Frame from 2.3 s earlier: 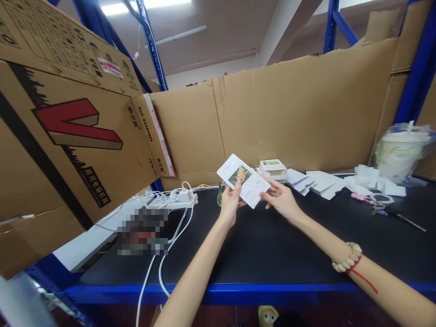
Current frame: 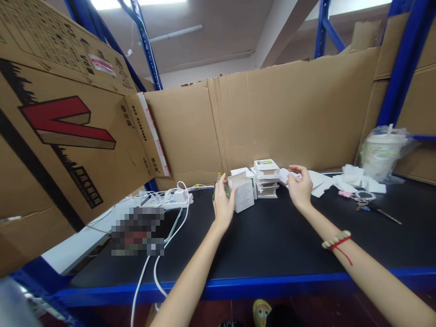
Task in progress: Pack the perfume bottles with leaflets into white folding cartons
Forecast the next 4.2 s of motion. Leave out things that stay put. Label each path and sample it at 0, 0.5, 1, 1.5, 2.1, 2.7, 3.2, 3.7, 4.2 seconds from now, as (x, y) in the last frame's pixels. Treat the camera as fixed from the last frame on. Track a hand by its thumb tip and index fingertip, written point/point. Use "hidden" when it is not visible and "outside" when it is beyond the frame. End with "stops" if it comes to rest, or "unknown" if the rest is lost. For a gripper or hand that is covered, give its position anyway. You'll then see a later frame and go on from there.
white folded paper insert: (289, 176) (289, 176) (290, 170) (316, 150) (257, 184) (251, 197) (247, 202) (249, 202) (252, 203)
left hand: (234, 187)/(226, 175) (250, 200)/(255, 200) (251, 199)/(256, 201) (252, 198)/(256, 190) (256, 195)/(248, 177) (251, 191)/(248, 179) (232, 179)/(242, 179) (238, 181)/(248, 185) (250, 187)/(250, 180)
right hand: (288, 176)/(287, 170) (283, 186)/(279, 180) (290, 175)/(290, 168) (300, 166)/(308, 163) (266, 184)/(268, 177) (252, 198)/(255, 182) (249, 205)/(249, 187) (246, 209)/(247, 187) (246, 210)/(248, 186)

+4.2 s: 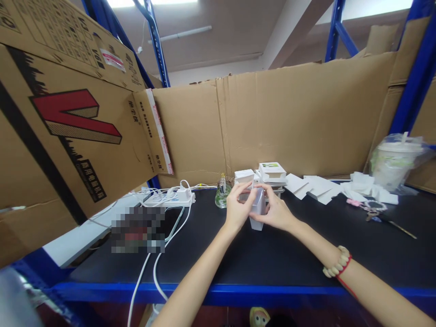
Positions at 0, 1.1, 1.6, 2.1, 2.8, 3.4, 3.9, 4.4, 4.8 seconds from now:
white folded paper insert: (258, 206) (257, 207) (257, 209) (258, 211) (260, 208) (278, 189) stops
left hand: (256, 190)/(256, 183) (257, 188)/(255, 185) (250, 182)/(252, 190) (252, 184)/(253, 191) (247, 184)/(250, 184) (249, 197)/(242, 182) (252, 203)/(251, 186) (249, 200)/(246, 187) (254, 203)/(248, 188)
right hand: (250, 213)/(253, 188) (251, 210)/(255, 188) (253, 211)/(255, 193) (253, 211)/(253, 194) (250, 212)/(258, 190) (290, 171)/(269, 172) (292, 170)/(260, 177) (292, 169)/(262, 176) (293, 169)/(264, 176)

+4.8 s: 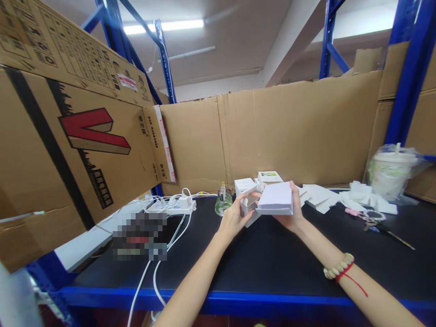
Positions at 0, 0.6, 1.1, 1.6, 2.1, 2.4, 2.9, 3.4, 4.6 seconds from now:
white folding carton with yellow flower picture: (250, 208) (252, 213) (253, 213) (254, 208) (257, 211) (256, 208) (252, 197) (250, 202) (248, 207)
white folded paper insert: (276, 199) (272, 197) (278, 193) (279, 192) (276, 193) (266, 190) (251, 183) hidden hidden
left hand: (252, 212)/(247, 197) (254, 214)/(250, 196) (254, 215)/(253, 200) (259, 217)/(254, 204) (263, 221)/(257, 205) (261, 217)/(253, 198) (247, 202)/(245, 189) (242, 201)/(246, 195) (207, 197)/(209, 196)
right hand: (287, 178)/(261, 185) (285, 180)/(271, 184) (290, 179)/(278, 184) (276, 187)/(285, 178) (266, 192)/(280, 174) (259, 196)/(266, 176) (254, 203)/(258, 182) (256, 203)/(252, 191) (248, 216)/(249, 200)

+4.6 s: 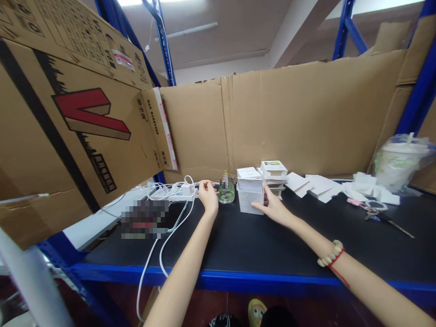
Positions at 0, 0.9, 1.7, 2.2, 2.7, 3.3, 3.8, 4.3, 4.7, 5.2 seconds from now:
white folding carton with yellow flower picture: (251, 194) (282, 181) (280, 182) (275, 191) (276, 189) (276, 184) (276, 184) (275, 186) (275, 186) (271, 187)
left hand: (209, 184)/(211, 184) (229, 194)/(222, 183) (232, 194)/(223, 181) (281, 218)/(276, 187) (280, 223)/(275, 189) (228, 188)/(224, 183) (234, 192)/(226, 190) (227, 188)/(224, 196) (219, 188)/(218, 191) (223, 189)/(225, 190)
right hand: (250, 203)/(252, 188) (273, 178)/(265, 181) (272, 177)/(262, 181) (264, 187)/(257, 186) (263, 187)/(255, 187) (267, 182)/(261, 183) (265, 186)/(262, 184) (265, 186)/(262, 185) (265, 184)/(263, 186) (261, 189)/(259, 188)

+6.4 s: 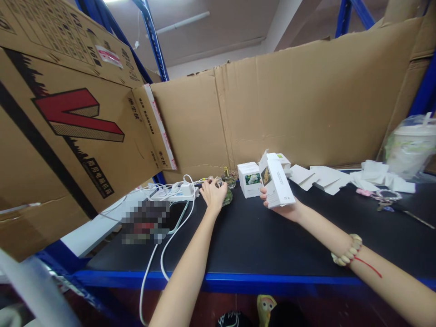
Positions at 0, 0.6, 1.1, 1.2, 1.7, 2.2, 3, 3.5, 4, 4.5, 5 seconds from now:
white folding carton with yellow flower picture: (275, 181) (273, 182) (273, 182) (273, 182) (271, 184) (264, 189) (266, 188) (266, 187) (267, 188) (267, 188) (260, 187)
bunch of green perfume bottles with silver caps: (224, 193) (216, 190) (215, 188) (215, 188) (213, 183) (209, 185) stops
left hand: (221, 184)/(219, 181) (226, 189)/(211, 177) (223, 186)/(208, 181) (223, 185)/(207, 180) (221, 180)/(208, 173) (232, 185)/(229, 172) (236, 180)/(224, 167) (235, 177)/(226, 171) (237, 178)/(231, 175) (236, 179)/(223, 169) (233, 188)/(232, 181)
right hand: (265, 185)/(263, 183) (263, 186)/(262, 185) (263, 186)/(261, 184) (263, 186)/(261, 185) (263, 184)/(261, 185) (267, 180)/(258, 186) (269, 177)/(256, 183) (269, 176)/(256, 182) (271, 175)/(259, 178) (270, 175)/(260, 181) (267, 176)/(260, 179)

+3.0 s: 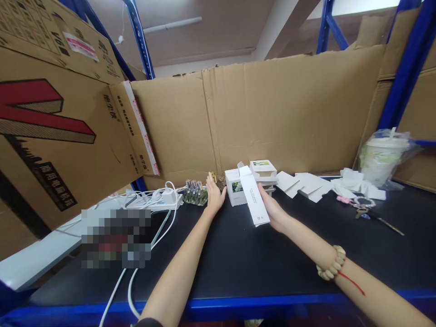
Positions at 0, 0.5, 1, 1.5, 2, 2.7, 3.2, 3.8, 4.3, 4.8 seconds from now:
white folding carton with yellow flower picture: (253, 196) (253, 195) (254, 197) (254, 196) (247, 195) (244, 204) (240, 202) stops
perfume bottle with gold cap: (217, 183) (217, 182) (219, 181) (218, 182) (220, 188) (228, 176) (228, 179) (236, 181) (237, 185) (235, 185)
left hand: (223, 187)/(211, 172) (222, 184)/(213, 177) (224, 185)/(218, 181) (223, 186)/(210, 175) (220, 195)/(218, 188) (229, 184)/(224, 175) (224, 183)/(226, 173) (233, 187)/(237, 175) (233, 187)/(235, 179) (235, 190)/(237, 181)
right hand: (256, 185)/(243, 191) (256, 184)/(243, 190) (258, 183)/(246, 185) (257, 183)/(246, 189) (253, 184)/(247, 187) (243, 197)/(242, 189) (243, 201)/(243, 193) stops

